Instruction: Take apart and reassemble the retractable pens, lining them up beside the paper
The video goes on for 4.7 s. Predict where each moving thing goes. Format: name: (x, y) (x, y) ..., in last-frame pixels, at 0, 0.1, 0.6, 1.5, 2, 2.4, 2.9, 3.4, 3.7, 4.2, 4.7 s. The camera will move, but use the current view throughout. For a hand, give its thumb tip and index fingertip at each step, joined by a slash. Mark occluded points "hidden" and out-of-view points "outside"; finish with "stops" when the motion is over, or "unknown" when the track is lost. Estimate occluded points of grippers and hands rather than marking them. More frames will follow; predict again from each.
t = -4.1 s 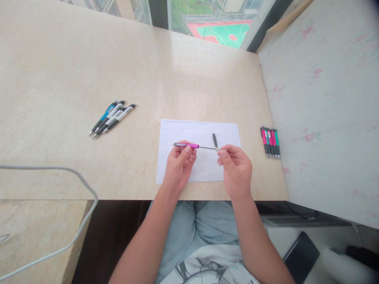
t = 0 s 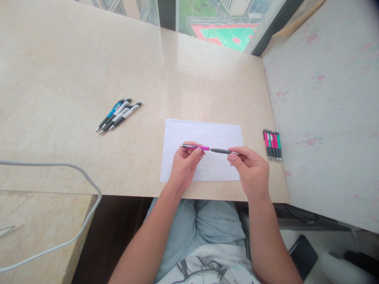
magenta retractable pen: (201, 148) (203, 147) (202, 148) (205, 150) (206, 151) (207, 152) (207, 153) (202, 151) (207, 152) (237, 156) (260, 161)
black pen grip with metal tip: (221, 151) (220, 151) (218, 150) (221, 152) (221, 155) (222, 155) (222, 157) (213, 163) (206, 169) (221, 162) (240, 166)
left hand: (201, 149)/(198, 147) (202, 149)/(199, 147) (202, 149)/(199, 148) (204, 151)/(200, 149) (206, 153)/(202, 150) (207, 154)/(204, 152) (209, 155)/(205, 153) (204, 151)/(202, 148) (208, 154)/(207, 154) (203, 149)/(210, 152) (202, 149)/(210, 152)
right hand: (230, 156)/(230, 151) (228, 155)/(227, 150) (228, 154)/(226, 152) (232, 153)/(229, 162) (233, 153)/(229, 167) (231, 154)/(227, 162) (232, 155)/(231, 167) (220, 163)/(216, 180) (205, 170)/(203, 166) (245, 149)/(233, 156) (290, 148)/(277, 167)

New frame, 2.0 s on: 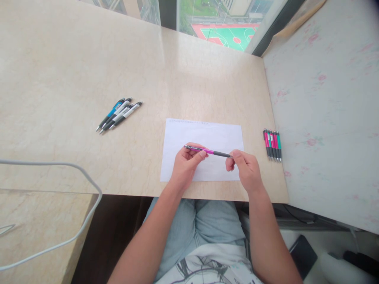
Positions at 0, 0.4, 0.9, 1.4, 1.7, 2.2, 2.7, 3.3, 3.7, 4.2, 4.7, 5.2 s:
magenta retractable pen: (206, 151) (207, 152) (207, 153) (202, 151) (207, 152) (238, 156) (260, 161) (261, 159) (263, 162) (251, 143) (235, 123) (230, 124)
black pen grip with metal tip: (221, 155) (222, 155) (223, 157) (213, 163) (207, 169) (221, 162) (240, 166) (242, 165) (248, 166) (238, 139) (222, 123) (219, 123)
left hand: (207, 153)/(203, 150) (208, 154)/(204, 152) (209, 155)/(205, 153) (205, 151)/(202, 148) (208, 154)/(208, 154) (203, 149)/(210, 152) (202, 149)/(211, 152) (203, 149)/(210, 152) (203, 149)/(210, 152) (203, 149)/(209, 151) (207, 152)/(210, 153) (210, 154)/(213, 156)
right hand: (234, 153)/(229, 167) (231, 155)/(228, 162) (232, 155)/(231, 167) (220, 163)/(216, 180) (205, 170)/(203, 166) (245, 149)/(234, 156) (290, 148)/(277, 168) (291, 150)/(277, 164) (287, 150)/(283, 145) (268, 137)/(239, 138) (217, 114)/(218, 122) (213, 117)/(215, 125)

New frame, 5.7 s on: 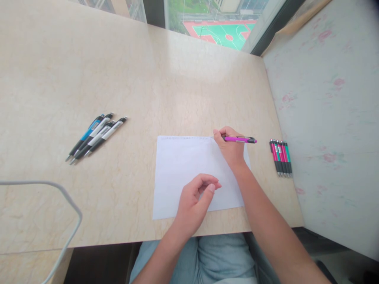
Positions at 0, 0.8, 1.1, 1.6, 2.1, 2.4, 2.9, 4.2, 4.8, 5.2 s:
magenta retractable pen: (235, 139) (233, 140) (249, 138) (249, 133) (255, 176) (252, 180) (272, 172) (271, 154) (273, 156) (277, 160)
black pen grip with metal tip: (222, 137) (221, 139) (230, 135) (244, 153) (259, 196) hidden hidden hidden hidden (279, 171)
left hand: (214, 185)/(217, 185) (213, 185)/(218, 184) (215, 186)/(218, 185) (218, 188)/(221, 186) (220, 190)/(222, 187) (219, 189)/(220, 186) stops
right hand: (215, 132)/(217, 140) (215, 133)/(219, 143) (233, 125)/(229, 136) (245, 132)/(254, 116) (256, 174)/(250, 155) (249, 187)/(246, 175) (269, 177)/(269, 181) (272, 162)/(271, 162) (275, 166)/(272, 161) (231, 186)/(224, 183)

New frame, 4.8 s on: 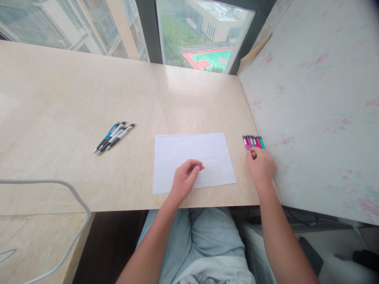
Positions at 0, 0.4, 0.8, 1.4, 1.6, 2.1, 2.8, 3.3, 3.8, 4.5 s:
white retractable pen: (123, 134) (123, 134) (123, 134) (123, 134) (124, 134) (127, 140) (158, 157) (191, 167) (193, 171) (197, 172)
black pen grip with metal tip: (114, 143) (114, 143) (114, 143) hidden hidden hidden (164, 170) (203, 170) (207, 169) (210, 168)
left hand: (200, 167)/(202, 166) (199, 167)/(202, 166) (181, 164)/(185, 161) (125, 148)/(123, 139) (127, 147)/(124, 138) (129, 146)/(127, 138) (162, 159)/(159, 152) (195, 169)/(189, 164) (194, 173)/(197, 169) (193, 174)/(200, 169)
right hand: (249, 154)/(248, 151) (212, 168)/(207, 167) (212, 168)/(209, 168) (214, 168)/(210, 167) (213, 168)/(210, 167) (215, 167)/(211, 167) (215, 167)/(211, 167) (216, 176)/(210, 179) (217, 168)/(216, 178) (220, 162)/(210, 175)

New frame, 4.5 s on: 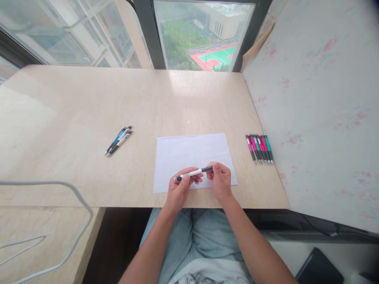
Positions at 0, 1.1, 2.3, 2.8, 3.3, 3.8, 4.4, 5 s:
white retractable pen: (194, 173) (188, 170) (185, 169) (186, 169) (184, 169) (185, 168) (184, 168) (182, 167)
black pen grip with metal tip: (207, 169) (199, 169) (197, 169) (199, 170) (196, 168) (197, 169) (196, 167) (201, 166)
left hand: (189, 175)/(197, 171) (181, 167)/(189, 168) (179, 167)/(186, 168) (180, 168)/(188, 169) (178, 167)/(186, 167) stops
right hand: (216, 163)/(208, 176) (206, 169)/(200, 172) (205, 170)/(204, 175) (207, 166)/(204, 172) (204, 169)/(203, 166) (205, 168)/(205, 161) (205, 168)/(204, 164) (208, 170)/(205, 165)

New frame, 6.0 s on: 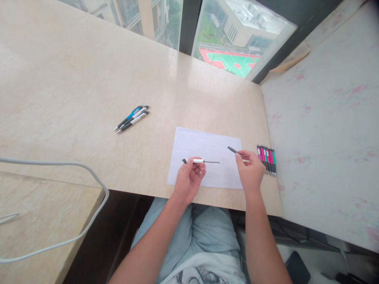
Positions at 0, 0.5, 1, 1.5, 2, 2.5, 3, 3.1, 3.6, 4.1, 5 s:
white retractable pen: (197, 161) (200, 162) (200, 162) (200, 162) (201, 162) (202, 164) (208, 165) (208, 165) (207, 165) (204, 163) (204, 163)
left hand: (192, 158)/(200, 161) (194, 158)/(201, 161) (195, 158)/(202, 161) (195, 159)/(202, 161) (196, 159)/(203, 162) (198, 161)/(205, 163) (208, 165)/(210, 165) (209, 166)/(211, 166) (209, 166)/(208, 165) (205, 162)/(203, 161) (206, 162)/(204, 162)
right hand: (238, 154)/(239, 153) (230, 154)/(233, 150) (234, 153)/(234, 151) (236, 152)/(236, 151) (235, 152)/(236, 150) (236, 152)/(238, 150) (229, 170)/(227, 174) (230, 170)/(228, 174) (229, 174)/(225, 173) (238, 168)/(233, 165) (231, 151)/(229, 147)

